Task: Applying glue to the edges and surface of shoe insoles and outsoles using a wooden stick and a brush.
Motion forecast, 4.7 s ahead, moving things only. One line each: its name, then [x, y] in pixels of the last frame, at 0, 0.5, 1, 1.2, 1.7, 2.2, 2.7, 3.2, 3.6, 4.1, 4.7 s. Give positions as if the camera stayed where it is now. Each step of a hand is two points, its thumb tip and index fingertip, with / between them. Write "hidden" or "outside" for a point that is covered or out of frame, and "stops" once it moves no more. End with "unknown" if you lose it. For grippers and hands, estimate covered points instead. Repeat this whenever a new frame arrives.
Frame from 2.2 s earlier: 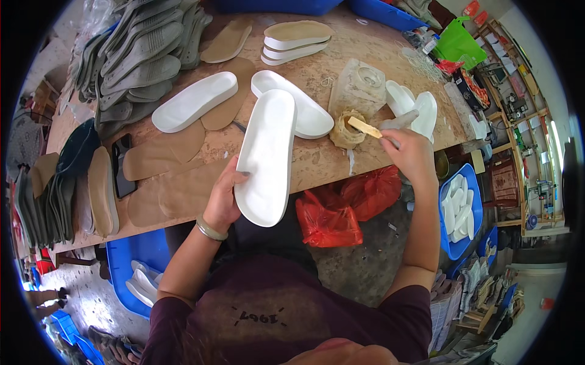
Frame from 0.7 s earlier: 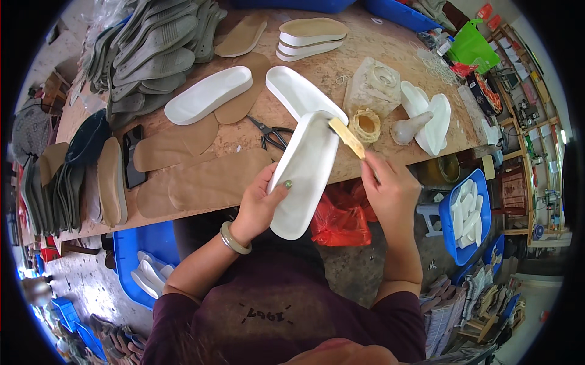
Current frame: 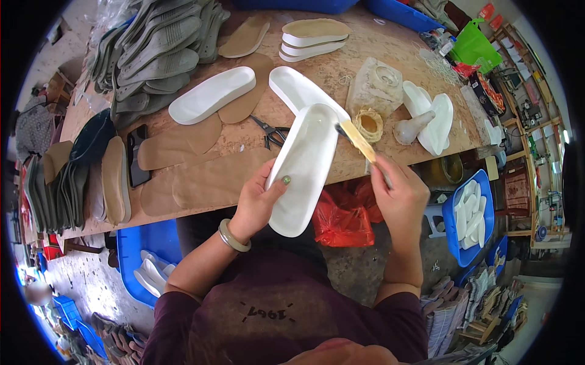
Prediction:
wooden-handled glue brush: [361, 144] [366, 146] [358, 152] [369, 133] [349, 140] [373, 182] [438, 149] [411, 142] [460, 182] [482, 199] [478, 124]
white shoe sole: [304, 170] [310, 174] [311, 187] [311, 187] [312, 185] [292, 164] [252, 144] [284, 104] [403, 135] [453, 146] [438, 110]
white shoe sole: [306, 93] [306, 93] [306, 93] [306, 93] [306, 93] [306, 93] [306, 93] [306, 93] [306, 93] [306, 93] [316, 100]
left hand: [286, 180]/[286, 161] [289, 183]/[291, 162] [290, 189]/[298, 174] [291, 189]/[299, 173] [291, 191]/[296, 172] [270, 177]/[270, 155] [237, 151]/[233, 131] [273, 104]/[277, 93] [376, 127]/[379, 104] [435, 171]/[426, 132] [292, 96]/[270, 90]
right hand: [377, 169]/[379, 158] [389, 168]/[389, 158] [384, 171]/[384, 160] [389, 155]/[391, 146] [363, 168]/[366, 158] [387, 198]/[390, 189] [441, 182]/[447, 172] [410, 172]/[414, 160] [439, 194]/[445, 182] [455, 197]/[461, 201] [466, 133]/[465, 134]

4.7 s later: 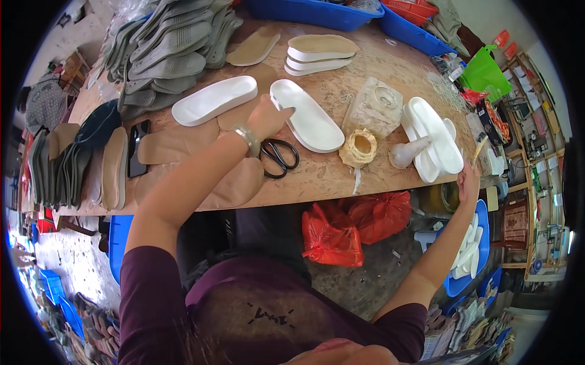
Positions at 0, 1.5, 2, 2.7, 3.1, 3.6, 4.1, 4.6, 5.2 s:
wooden-handled glue brush: [478, 151] [377, 136] [459, 200] [331, 152] [287, 144] [294, 148] [289, 155] [287, 143] [310, 164]
white shoe sole: [307, 116] [310, 129] [381, 174] [235, 199] [244, 201] [238, 208] [239, 209] [240, 209] [240, 195]
tan fabric insole: [249, 102] [293, 99] [316, 113] [304, 112] stops
left hand: [289, 110]/[270, 101] [313, 115]/[309, 106] [297, 87]/[300, 96] [260, 179]/[267, 161] [265, 186]/[268, 168] [261, 192]/[272, 171] [261, 194]/[274, 176] [259, 193]/[272, 173] [255, 184]/[258, 167]
right hand: [465, 160]/[464, 161] [355, 157]/[354, 154] [425, 215]/[433, 202] [347, 176]/[348, 162] [309, 172]/[304, 159] [324, 168]/[320, 157] [323, 169]/[320, 160] [316, 167]/[311, 158] [339, 179]/[337, 169]

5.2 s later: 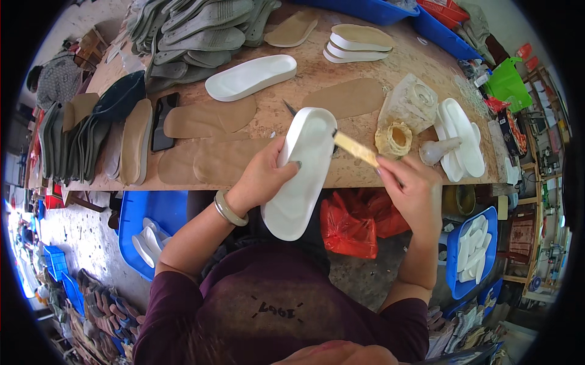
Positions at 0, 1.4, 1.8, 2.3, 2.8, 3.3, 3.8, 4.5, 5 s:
wooden-handled glue brush: [358, 151] [436, 182] [374, 157] [403, 155] [384, 161] [363, 190] [389, 154] [350, 157] [167, 83]
white shoe sole: [300, 173] [329, 190] [335, 192] [334, 186] [332, 189] [329, 184] [327, 188] [240, 170] [130, 196]
left hand: [298, 165]/[299, 148] [328, 176]/[338, 160] [337, 182]/[340, 166] [335, 175]/[332, 162] [332, 181]/[326, 159] [328, 177]/[324, 157] [328, 178]/[327, 161] [231, 157]/[236, 141] [118, 193]/[125, 178]
right hand: [385, 168]/[385, 158] [407, 190]/[403, 183] [374, 175]/[379, 156] [397, 182]/[405, 165] [397, 186]/[401, 175] [387, 200]/[384, 192] [399, 181]/[405, 171] [369, 169]/[350, 168] [185, 89]/[185, 80]

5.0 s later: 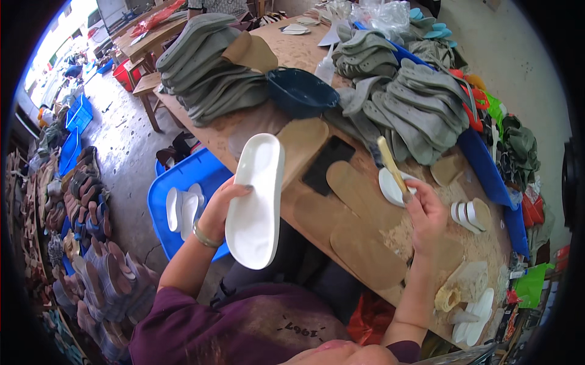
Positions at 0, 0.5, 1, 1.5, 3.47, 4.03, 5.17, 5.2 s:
wooden-handled glue brush: [392, 167] [316, 91] [322, 99] [318, 72] [435, 351] [476, 359] hidden hidden
white shoe sole: [255, 201] [237, 170] [244, 154] [245, 155] [454, 320] [477, 334] hidden hidden
left hand: [247, 189]/[260, 178] [226, 167]/[233, 153] [234, 156]/[242, 139] [244, 160]/[250, 141] [426, 326]/[449, 282] [318, 283]/[309, 297] [188, 236]/[189, 235] [187, 236]/[189, 234]
right hand: [406, 195]/[406, 182] [328, 93]/[330, 91] [333, 99]/[335, 98] [331, 76]/[335, 75] [419, 345]/[420, 345] [463, 346]/[470, 344] [471, 323]/[479, 329] [470, 330]/[477, 337]

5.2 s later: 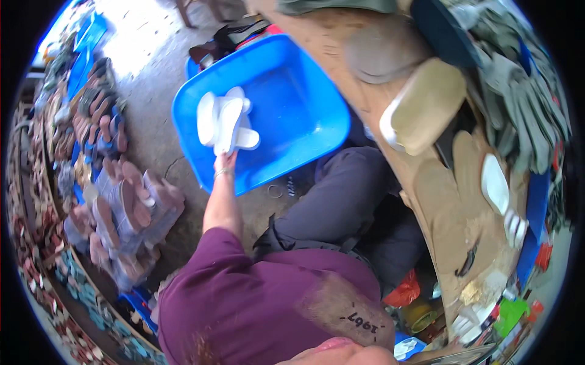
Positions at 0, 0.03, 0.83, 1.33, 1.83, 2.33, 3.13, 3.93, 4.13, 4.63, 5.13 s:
wooden-handled glue brush: hidden hidden [462, 350] [483, 297] [487, 269] [463, 292] [508, 263] [505, 219] [507, 248] [508, 279] [455, 201]
white shoe sole: [228, 125] [231, 126] [356, 239] [432, 286] [442, 289] [462, 273] [501, 233] [505, 193] [503, 198] stops
white shoe sole: [207, 119] [207, 119] [207, 119] [207, 119] [207, 119] [207, 119] [207, 119] [207, 119] [218, 126] [225, 119] [314, 214]
left hand: [226, 152]/[227, 149] [225, 152]/[227, 149] [379, 188]/[389, 178] [470, 253]/[470, 246] [458, 269]/[463, 255] [476, 243]/[473, 236] [366, 201]/[374, 194] [274, 160]/[271, 153] [228, 144]/[214, 155] [220, 143]/[219, 139] [258, 180]/[272, 152]
right hand: [468, 323]/[468, 331] [464, 329]/[464, 338] [458, 345]/[458, 344] [469, 295]/[471, 290] [469, 269]/[469, 270] [446, 290]/[448, 291] [496, 263]/[497, 260] [494, 202]/[496, 202] [497, 234]/[498, 231] [496, 271]/[502, 265] [430, 220]/[426, 209]

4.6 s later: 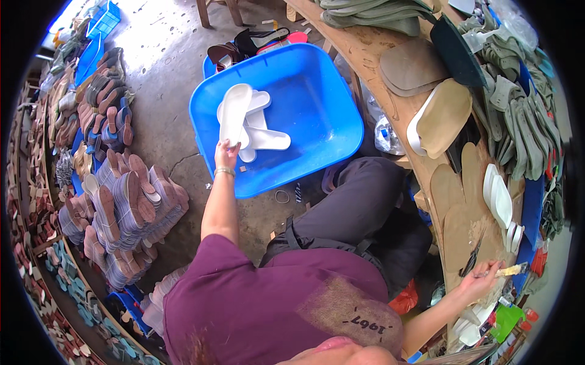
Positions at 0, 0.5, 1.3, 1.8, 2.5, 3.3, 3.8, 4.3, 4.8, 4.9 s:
wooden-handled glue brush: [507, 271] [468, 200] [456, 247] [501, 247] [494, 229] [487, 228] [505, 254] [508, 225] [515, 220] [517, 224]
white shoe sole: [234, 115] [344, 217] [431, 223] [425, 240] [423, 238] [427, 247] [445, 232] [453, 203] [500, 193] [500, 193]
left hand: [226, 139]/[226, 136] [293, 177]/[307, 149] [438, 183]/[451, 190] [456, 209]/[465, 234] [454, 211]/[455, 222] [465, 236]/[461, 239] [483, 243]/[481, 239] [491, 224]/[493, 209] [365, 149]/[369, 135] [286, 148]/[288, 139]
right hand: [496, 265]/[501, 259] [449, 216]/[443, 207] [429, 256]/[433, 255] [484, 253]/[482, 248] [475, 239]/[481, 228] [469, 247]/[477, 228] [496, 257]/[497, 246] [495, 233]/[497, 225] [512, 218]/[506, 215] [513, 221]/[508, 219]

